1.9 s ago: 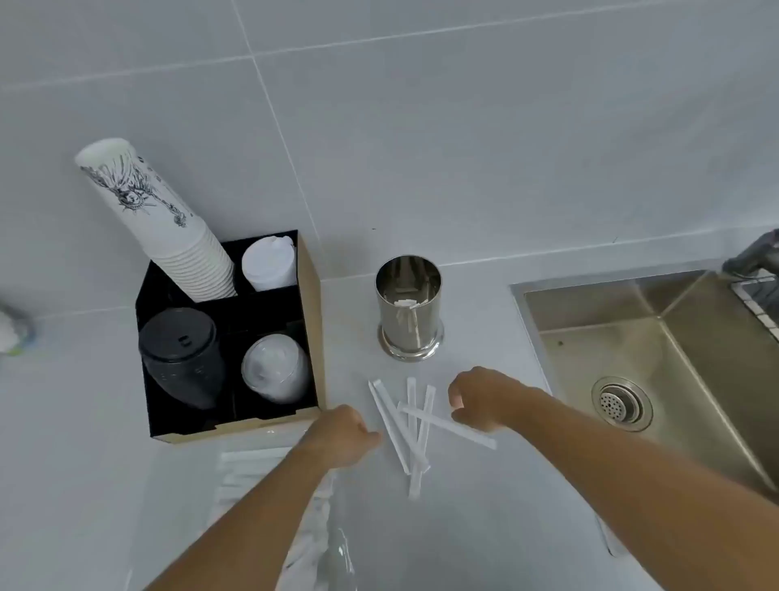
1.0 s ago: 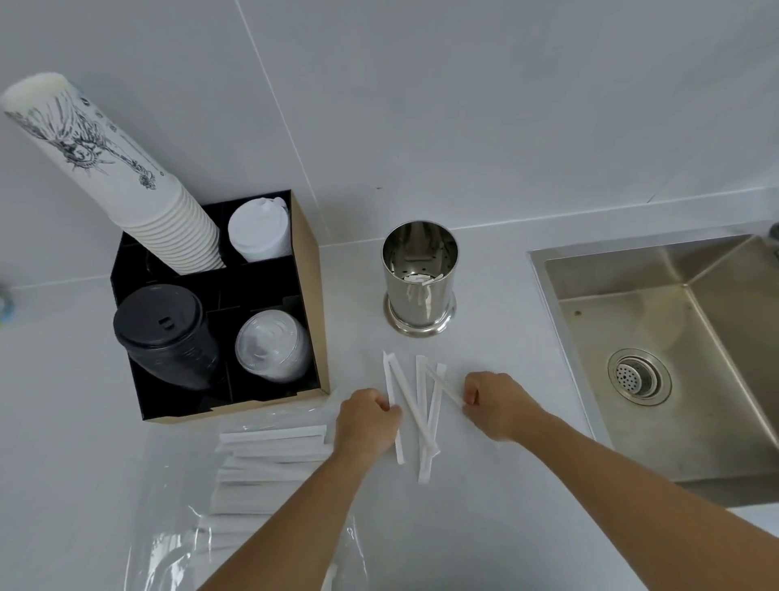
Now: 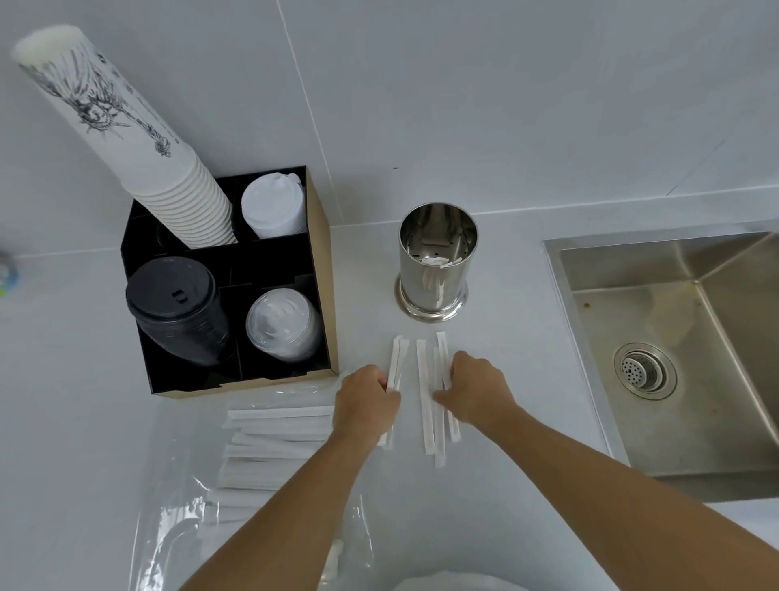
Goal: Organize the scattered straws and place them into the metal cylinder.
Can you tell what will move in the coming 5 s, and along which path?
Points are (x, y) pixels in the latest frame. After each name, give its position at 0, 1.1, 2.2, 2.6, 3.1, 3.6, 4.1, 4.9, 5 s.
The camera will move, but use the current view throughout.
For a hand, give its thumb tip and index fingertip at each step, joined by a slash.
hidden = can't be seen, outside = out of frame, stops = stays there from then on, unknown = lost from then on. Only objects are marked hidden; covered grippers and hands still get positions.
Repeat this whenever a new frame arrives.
pair of white paper-wrapped straws: (392, 392) (387, 387) (403, 393) (413, 408) (422, 411) (416, 353) (408, 246) (405, 218) (405, 225)
small bunch of white paper-wrapped straws: (438, 396) (434, 398) (481, 390) (504, 377) (526, 369) (538, 306) (535, 228) (486, 200) (480, 209)
left hand: (391, 391)/(390, 390) (392, 394)/(385, 386) (395, 403)/(395, 394) (406, 413)/(405, 406) (419, 409)/(424, 403) (417, 357)/(414, 360) (411, 255)/(420, 247) (403, 226)/(413, 223) (404, 233)/(415, 230)
right hand: (436, 392)/(453, 380) (440, 391)/(439, 386) (480, 392)/(470, 378) (495, 380)/(490, 363) (514, 372)/(510, 356) (521, 310)/(518, 295) (511, 241)/(518, 219) (473, 214)/(472, 212) (471, 223)/(468, 221)

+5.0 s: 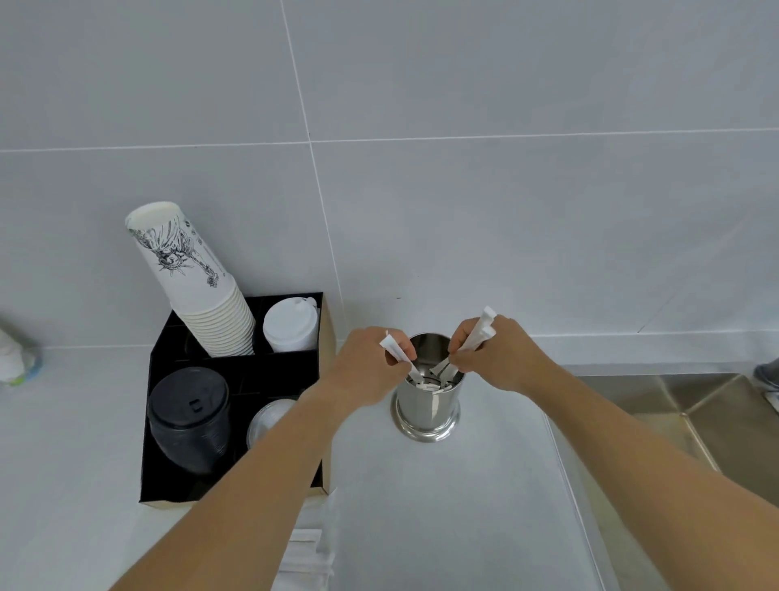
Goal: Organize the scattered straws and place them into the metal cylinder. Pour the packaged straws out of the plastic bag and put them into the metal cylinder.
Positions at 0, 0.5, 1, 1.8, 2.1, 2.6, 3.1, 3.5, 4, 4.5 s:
pair of white paper-wrapped straws: (403, 357) (424, 380) (427, 384) hidden hidden hidden hidden hidden hidden hidden
small bunch of white paper-wrapped straws: (466, 349) (444, 372) (439, 384) hidden hidden hidden hidden hidden hidden hidden
clear plastic bag: (307, 557) (307, 557) (307, 557) (307, 557) (307, 557) (307, 557) outside outside outside outside
large bundle of white paper-wrapped straws: (304, 561) (304, 561) (304, 561) (304, 561) (304, 561) (304, 561) outside outside outside outside
left hand: (401, 362)/(411, 362) (415, 382)/(422, 388) (414, 386)/(422, 384) (230, 519)/(240, 516) outside outside outside outside outside outside/(373, 567)
right hand: (459, 358)/(456, 357) (450, 375)/(447, 386) (450, 377)/(435, 380) (445, 459)/(432, 464) (389, 528)/(382, 533) outside outside outside outside outside/(551, 589)

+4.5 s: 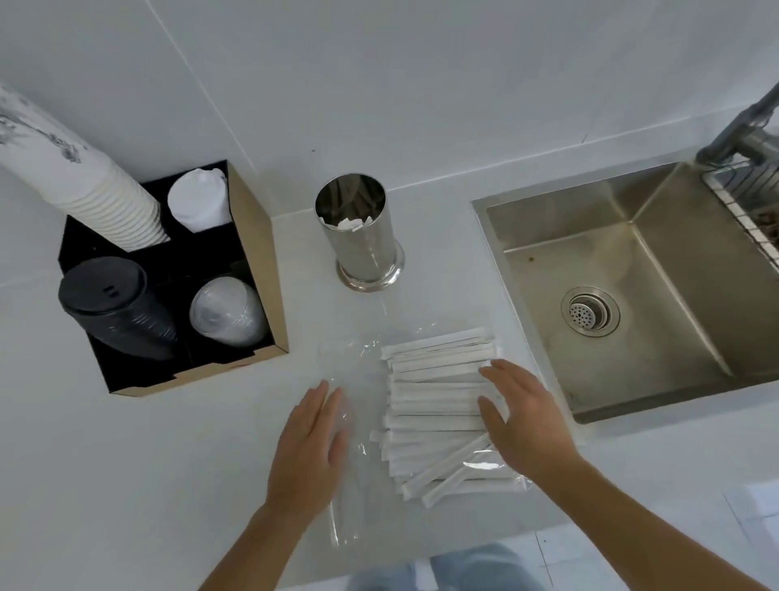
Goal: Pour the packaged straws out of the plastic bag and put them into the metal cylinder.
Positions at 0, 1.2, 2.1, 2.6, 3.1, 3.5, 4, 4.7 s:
large bundle of white paper-wrapped straws: (448, 414) (440, 399) stops
left hand: (340, 425)/(334, 395) (343, 351)/(354, 348) (338, 351)/(342, 344) (322, 362)/(324, 368) (316, 382)/(320, 377) (318, 384)/(302, 352) (295, 399)/(283, 381) (291, 428)/(278, 414)
right hand: (487, 403)/(487, 375) (394, 397)/(403, 360) (351, 411)/(373, 363) (350, 408)/(371, 360) (350, 410)/(371, 361) (357, 406)/(372, 362) stops

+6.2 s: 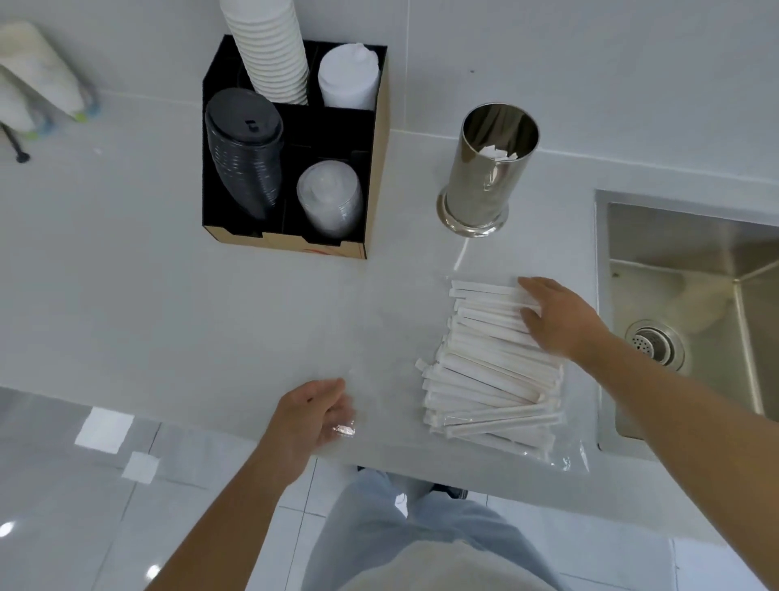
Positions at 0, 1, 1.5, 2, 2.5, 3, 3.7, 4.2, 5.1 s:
clear plastic bag: (463, 366) (462, 369) (466, 370) (486, 360) (465, 301) (467, 191) (503, 50) (521, 42) outside
large bundle of white paper-wrapped straws: (494, 369) (494, 369) (496, 371) (511, 366) (507, 335) (509, 271) (505, 193) (496, 183) (527, 100)
left hand: (345, 385)/(348, 394) (462, 451)/(464, 455) (467, 440)/(469, 442) (460, 428)/(467, 435) (455, 385)/(462, 393) (445, 302)/(450, 304) (464, 154)/(507, 145) (441, 139)/(493, 128) (517, 13)/(550, 39)
right hand: (526, 308)/(522, 279) (513, 297)/(511, 292) (506, 292)/(511, 299) (536, 282)/(538, 292) (575, 230)/(584, 241) (628, 78)/(644, 98) outside outside unknown

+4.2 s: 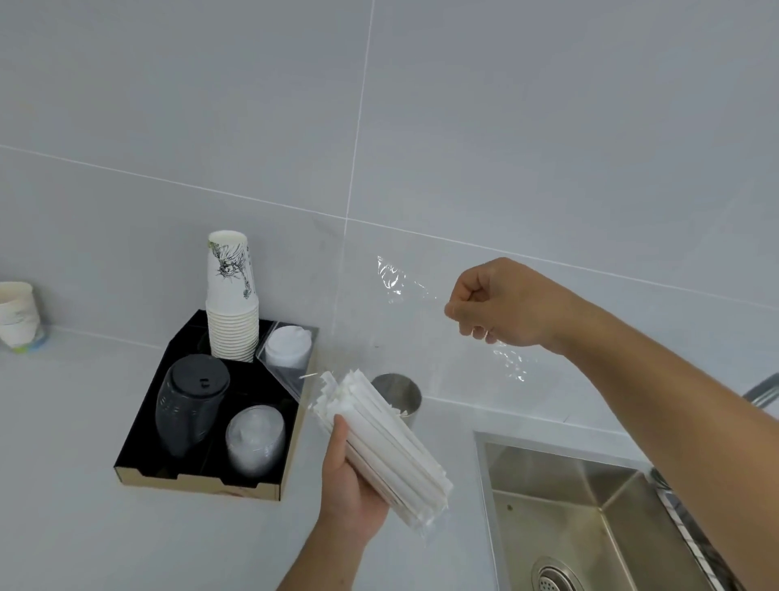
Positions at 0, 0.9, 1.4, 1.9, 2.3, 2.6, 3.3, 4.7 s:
clear plastic bag: (392, 372) (424, 322) (495, 340) (538, 385) (505, 383) (488, 377) (472, 370) (462, 363)
large bundle of white paper-wrapped straws: (385, 447) (403, 390) (479, 407) (523, 449) (492, 438) (475, 427) (458, 415) (411, 389)
left hand: (350, 413)/(385, 404) (389, 359)/(413, 359) (415, 356)/(456, 352) (448, 388)/(491, 387) (425, 380)/(468, 380) (417, 378)/(460, 377) (411, 381)/(450, 377) (412, 387)/(432, 377)
right hand: (448, 306)/(455, 320) (527, 344)/(533, 305) (565, 386)/(560, 395) (606, 406)/(599, 418) (557, 392)/(556, 408) (530, 375)/(526, 387) (504, 360)/(501, 372) (504, 327)/(495, 334)

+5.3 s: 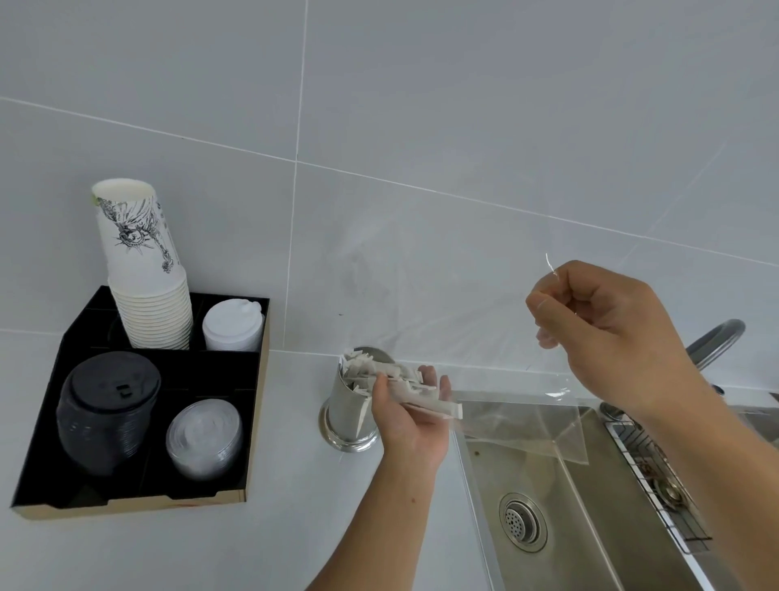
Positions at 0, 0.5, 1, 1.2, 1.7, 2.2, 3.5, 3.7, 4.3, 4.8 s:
clear plastic bag: (463, 341) (455, 302) (479, 296) (493, 298) (515, 314) (500, 318) (651, 405) (670, 418) (728, 459) (684, 545)
large bundle of white paper-wrapped straws: (389, 383) (368, 373) (367, 373) (368, 373) (365, 376) (368, 371) stops
left hand: (393, 365)/(407, 365) (406, 358)/(410, 357) (401, 367)/(418, 372) (391, 373)/(415, 374) (407, 380)/(424, 382) (409, 384)/(413, 377) (421, 430)/(457, 438) (436, 436)/(462, 442) (472, 464)/(480, 465) (460, 525)/(461, 527)
right hand: (533, 296)/(535, 314) (523, 256)/(520, 273) (550, 241)/(543, 257) (575, 235)/(569, 251) (605, 248)/(599, 267) (570, 262)/(566, 279) outside outside outside (761, 468)/(756, 474)

